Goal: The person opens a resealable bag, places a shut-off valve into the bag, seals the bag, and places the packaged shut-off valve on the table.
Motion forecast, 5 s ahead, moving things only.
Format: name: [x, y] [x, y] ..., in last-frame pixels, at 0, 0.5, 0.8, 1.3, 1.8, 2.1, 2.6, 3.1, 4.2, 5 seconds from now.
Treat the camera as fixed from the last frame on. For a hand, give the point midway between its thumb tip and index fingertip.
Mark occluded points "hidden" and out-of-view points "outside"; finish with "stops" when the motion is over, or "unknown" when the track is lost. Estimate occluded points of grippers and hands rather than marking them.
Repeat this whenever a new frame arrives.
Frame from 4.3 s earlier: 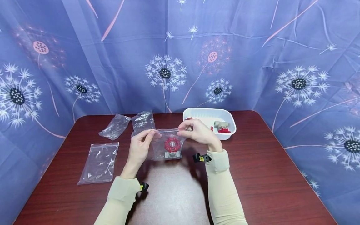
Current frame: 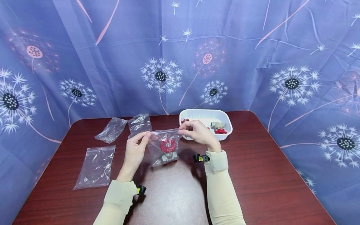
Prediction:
clear resealable bag: [164, 148] [164, 147] [164, 147] [165, 147] [165, 146] [165, 145] [164, 144] [156, 147] [125, 169] [127, 170]
silver valve with red handwheel: [168, 150] [168, 150] [169, 151] [170, 150] [170, 150] [170, 149] [171, 149] [163, 154] [131, 176] [131, 176]
left hand: [154, 134] [153, 134] [153, 133] [152, 134] [152, 134] [152, 133] [159, 138] [151, 141] [122, 162] [124, 167]
right hand: [180, 133] [182, 133] [183, 133] [182, 133] [181, 131] [181, 129] [182, 128] [172, 128] [144, 149] [146, 150]

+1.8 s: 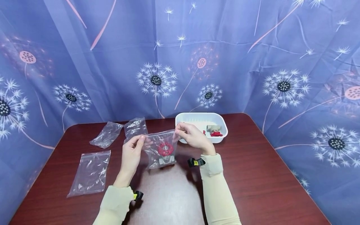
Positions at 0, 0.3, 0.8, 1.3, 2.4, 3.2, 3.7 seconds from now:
clear resealable bag: [160, 149] [161, 148] [160, 147] [152, 150] [121, 174] stops
silver valve with red handwheel: [166, 153] [166, 152] [167, 153] [158, 157] [127, 180] stops
left hand: [147, 137] [148, 137] [155, 141] [147, 145] [117, 166] [119, 172] [117, 169]
right hand: [177, 134] [177, 132] [177, 131] [168, 131] [140, 152] stops

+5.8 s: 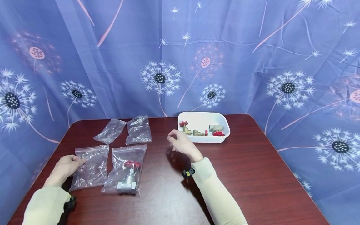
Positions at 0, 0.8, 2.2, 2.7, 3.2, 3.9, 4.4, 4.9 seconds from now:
clear resealable bag: [91, 167] [103, 151] [171, 150] [170, 148] [168, 150] [173, 148] [170, 153] [168, 152]
left hand: [85, 162] [99, 142] [166, 139] [161, 136] [170, 143] [175, 154] [172, 150] [163, 147]
right hand: [170, 138] [179, 130] [175, 133] [177, 134] [173, 136] [180, 131] [177, 134] [175, 135]

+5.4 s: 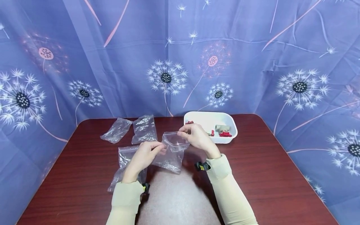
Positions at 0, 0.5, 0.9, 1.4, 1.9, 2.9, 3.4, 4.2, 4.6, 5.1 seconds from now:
clear resealable bag: [172, 153] [167, 150] stops
brass valve with red handwheel: [190, 125] [190, 125] [190, 125] [190, 125] [190, 125] [187, 129] [188, 130] [192, 122] [190, 111] [182, 108]
left hand: [168, 147] [163, 145] [161, 143] [160, 144] [160, 144] [160, 144] [159, 144] [160, 145] stops
right hand: [180, 134] [191, 125] [196, 118] [196, 117] [190, 119] [189, 126] [189, 130] [196, 118] [195, 106] [187, 104]

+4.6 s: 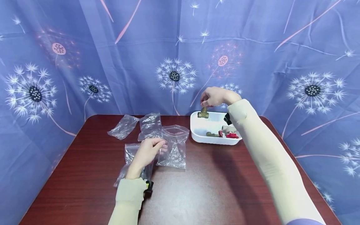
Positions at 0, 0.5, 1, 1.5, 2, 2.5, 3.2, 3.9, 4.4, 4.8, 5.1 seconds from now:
clear resealable bag: [173, 148] [175, 147] [175, 146] [175, 146] [171, 145] [169, 144] [168, 142] [169, 141] [169, 141] [171, 141] [174, 140]
brass valve with red handwheel: [204, 111] [196, 109] [179, 122] [174, 132] [172, 137] [173, 142] [169, 144] [169, 143] [170, 142] [173, 143] [174, 148]
left hand: [168, 143] [169, 142] [169, 140] [169, 139] [167, 138] [167, 136] [164, 135] [164, 134] [163, 134] [164, 134] [166, 137]
right hand: [203, 106] [195, 103] [177, 116] [171, 125] [168, 130] [170, 133] [174, 126] [184, 140] [180, 142] [183, 139] [190, 135]

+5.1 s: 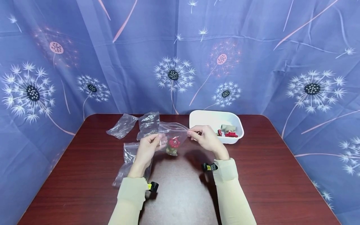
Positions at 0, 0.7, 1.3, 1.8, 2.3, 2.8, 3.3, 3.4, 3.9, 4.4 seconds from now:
brass valve with red handwheel: [173, 147] [178, 152] stops
left hand: [165, 136] [166, 143] [165, 134] [165, 134] [167, 135] [165, 135] [165, 135] [165, 135] [167, 135] [169, 136]
right hand: [189, 134] [189, 134] [189, 132] [186, 127] [167, 127] [162, 131] [162, 132] [163, 132] stops

